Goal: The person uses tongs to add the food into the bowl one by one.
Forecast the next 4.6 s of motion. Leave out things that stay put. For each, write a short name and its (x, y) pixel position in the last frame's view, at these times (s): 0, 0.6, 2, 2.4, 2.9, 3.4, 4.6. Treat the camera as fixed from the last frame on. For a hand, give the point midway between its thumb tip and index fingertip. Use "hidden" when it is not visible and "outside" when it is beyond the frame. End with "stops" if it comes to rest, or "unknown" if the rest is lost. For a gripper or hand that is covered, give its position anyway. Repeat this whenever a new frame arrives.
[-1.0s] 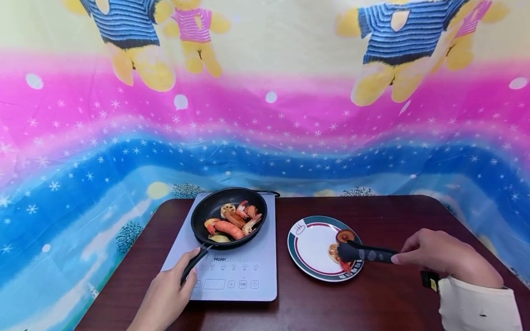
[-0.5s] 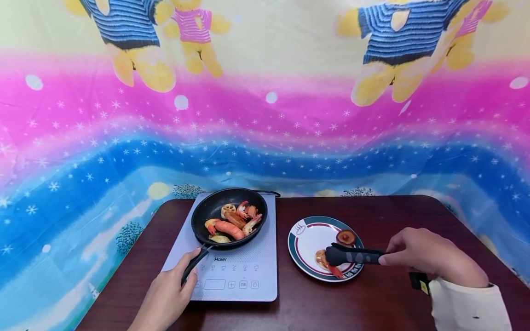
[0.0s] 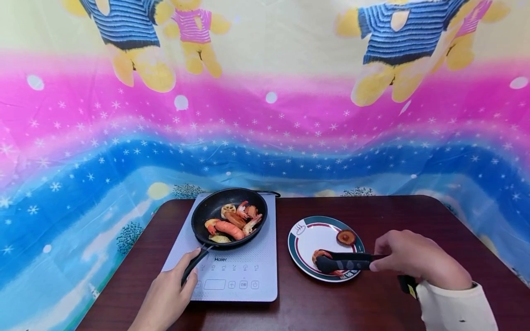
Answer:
black tongs: (346, 262) (334, 261) (328, 252) (331, 258) (330, 257) stops
shrimp with red tail: (334, 269) (325, 271) (314, 261) (315, 270) (314, 269) (299, 258) (302, 248)
right hand: (378, 268) (363, 269) (360, 262) (363, 266) (360, 265) (362, 261) (352, 265)

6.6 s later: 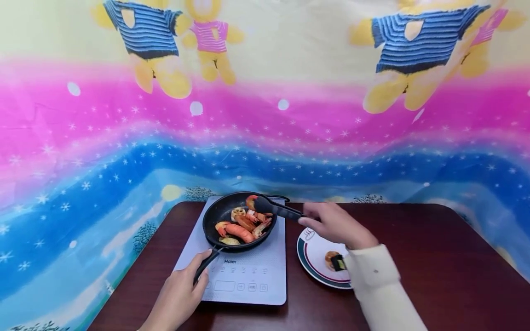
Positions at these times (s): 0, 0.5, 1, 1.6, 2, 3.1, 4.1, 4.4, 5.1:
black tongs: (280, 210) (246, 215) (263, 211) (344, 241) (360, 255) (351, 264) (342, 259) (341, 253) (302, 229)
shrimp with red tail: (252, 201) (223, 215) (228, 215) stops
lotus root slice: (331, 259) (331, 259) (331, 259) (331, 259) (331, 259) (331, 259) (320, 252) (319, 246) (278, 216)
right hand: (307, 225) (264, 222) (287, 223) (372, 257) (388, 268) (378, 284) (366, 274) (365, 272) (328, 252)

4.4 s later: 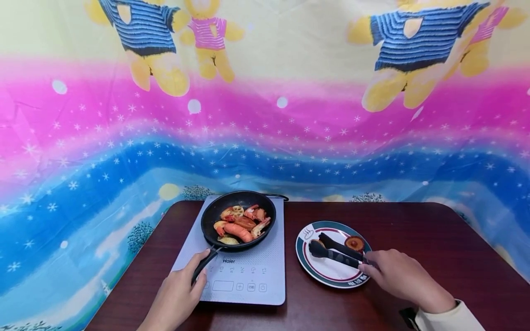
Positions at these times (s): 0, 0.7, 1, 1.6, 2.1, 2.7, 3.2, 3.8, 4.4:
black tongs: (340, 252) (301, 228) (272, 228) (264, 230) (263, 228) (329, 218) (369, 232) (378, 242) (364, 251)
lotus root slice: (318, 245) (276, 215) (252, 215) (251, 217) (250, 219) (248, 223) stops
right hand: (364, 271) (327, 251) (296, 248) (284, 250) (285, 249) (350, 234) (396, 243) (404, 254) (389, 263)

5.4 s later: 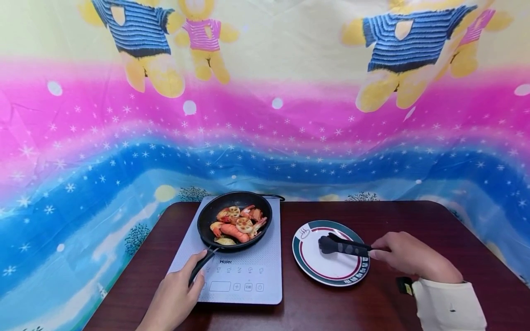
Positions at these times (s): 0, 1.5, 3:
black tongs: (347, 246) (252, 212) (350, 245)
brown mushroom cap: (326, 243) (239, 208) (238, 211)
right hand: (373, 258) (272, 224) (379, 265)

